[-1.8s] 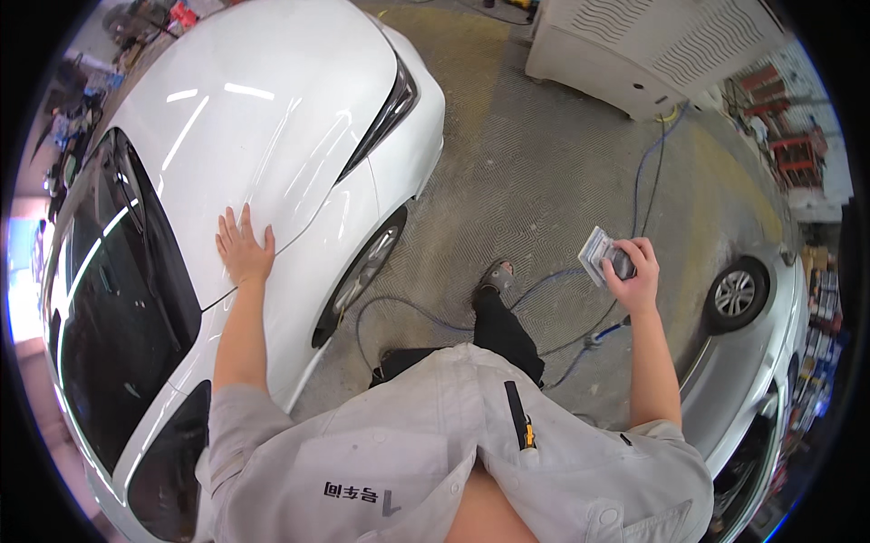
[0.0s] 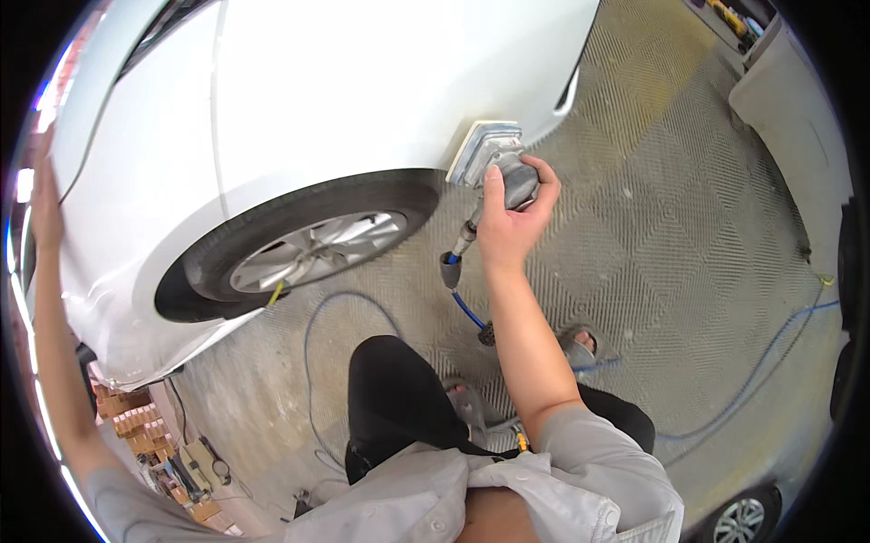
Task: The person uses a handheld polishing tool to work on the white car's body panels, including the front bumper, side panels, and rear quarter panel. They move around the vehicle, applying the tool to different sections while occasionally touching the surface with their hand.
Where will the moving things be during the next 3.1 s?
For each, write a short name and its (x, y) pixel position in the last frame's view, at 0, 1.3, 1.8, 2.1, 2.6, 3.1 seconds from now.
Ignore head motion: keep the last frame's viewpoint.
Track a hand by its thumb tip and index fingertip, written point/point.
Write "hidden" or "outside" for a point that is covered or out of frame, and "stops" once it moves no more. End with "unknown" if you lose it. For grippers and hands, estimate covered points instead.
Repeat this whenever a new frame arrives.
gray pneumatic sander with blue air hose: (498, 168) (465, 132) (487, 117) (474, 124) (458, 122) (527, 123)
right hand: (493, 176)/(524, 162) (461, 130)/(495, 118) (475, 109)/(512, 95) (466, 118)/(502, 104) (451, 118)/(485, 99) (517, 107)/(539, 105)

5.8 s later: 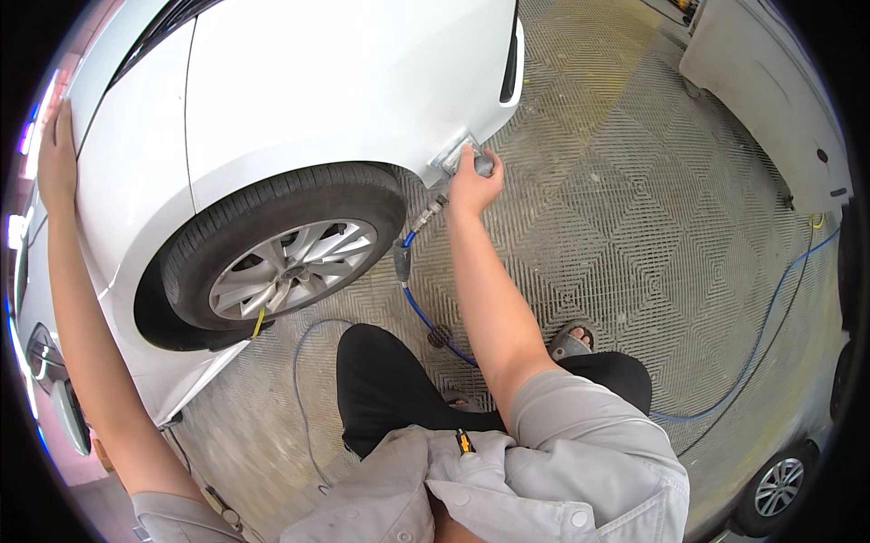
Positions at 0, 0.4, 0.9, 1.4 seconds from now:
gray pneumatic sander with blue air hose: (469, 162) (454, 157) (426, 124) (377, 105)
right hand: (465, 145)/(483, 148) (446, 147)/(465, 146) (404, 124)/(435, 108) (354, 115)/(383, 85)

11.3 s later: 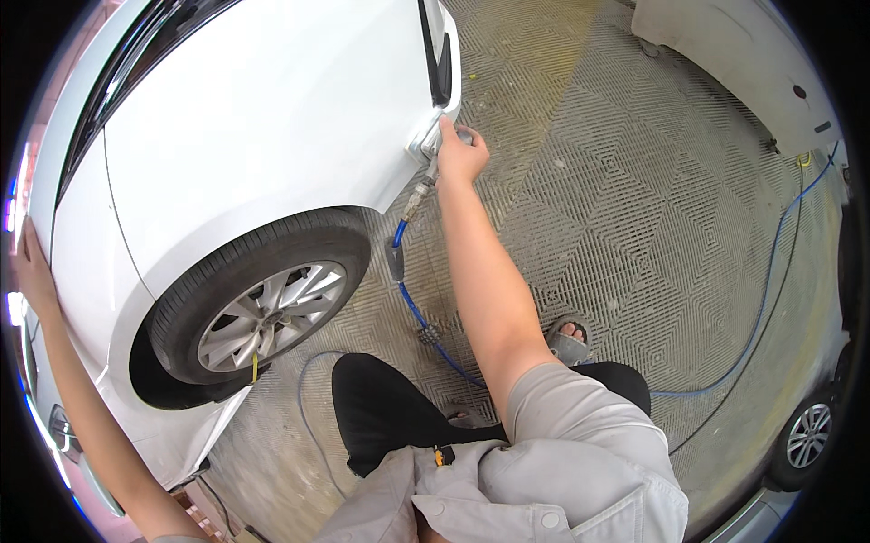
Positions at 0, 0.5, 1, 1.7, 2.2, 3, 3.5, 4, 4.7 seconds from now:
gray pneumatic sander with blue air hose: (438, 141) (432, 157) (414, 186) (374, 150) (350, 42) (344, 44) (266, 148) (306, 127) (335, 8)
right hand: (442, 113)/(454, 125) (429, 137)/(442, 147) (414, 166)/(429, 177) (358, 148)/(384, 121) (327, 41)/(358, 8) (320, 43)/(354, 7) (247, 155)/(257, 109) (283, 135)/(305, 92) (296, 8)/outside

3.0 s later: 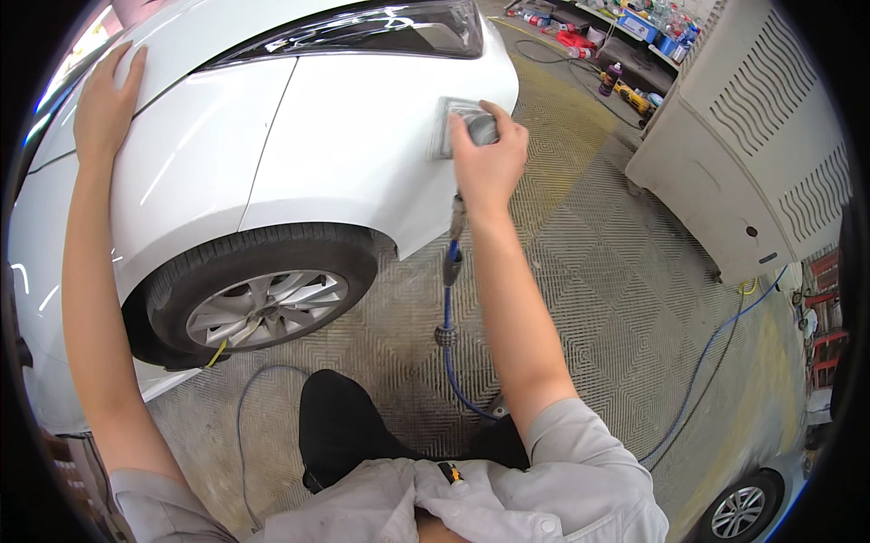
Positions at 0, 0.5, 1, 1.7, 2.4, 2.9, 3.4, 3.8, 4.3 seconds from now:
gray pneumatic sander with blue air hose: (468, 129) (400, 171) (424, 171) (476, 102) (402, 87) (353, 140) (355, 124) (397, 190) (476, 132)
right hand: (456, 120)/(484, 107) (381, 166)/(411, 141) (405, 168)/(434, 148) (458, 87)/(488, 78) (381, 78)/(417, 53) (330, 143)/(363, 107) (337, 122)/(371, 93) (377, 189)/(404, 165) (460, 124)/(486, 111)

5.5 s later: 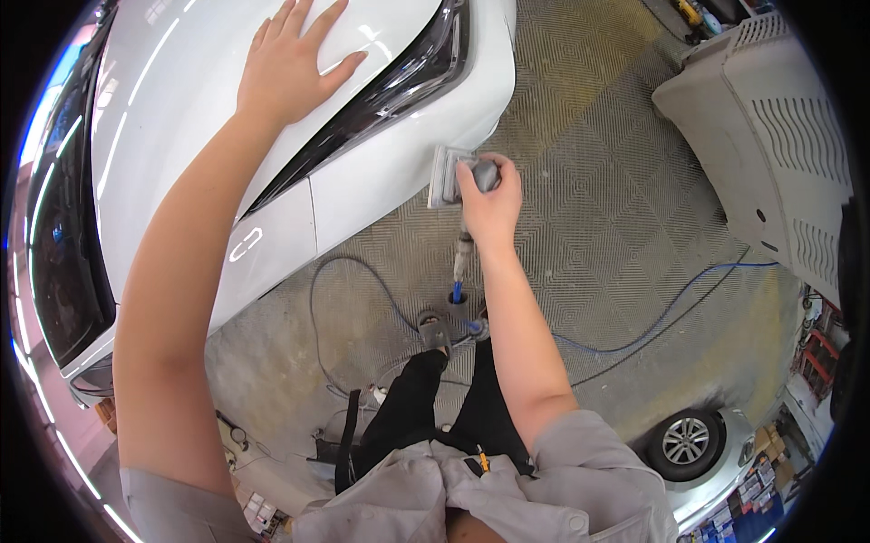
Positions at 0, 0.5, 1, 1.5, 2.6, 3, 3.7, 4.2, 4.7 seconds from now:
gray pneumatic sander with blue air hose: (465, 176) (416, 170) (452, 139) (427, 154) (486, 111) (488, 120) (463, 128) (481, 108) (456, 129)
right hand: (460, 167)/(488, 157) (406, 164)/(438, 150) (437, 132)/(468, 123) (415, 149)/(445, 134) (474, 104)/(505, 96) (476, 112)/(500, 109) (453, 121)/(477, 114) (469, 100)/(496, 96) (442, 122)/(470, 116)

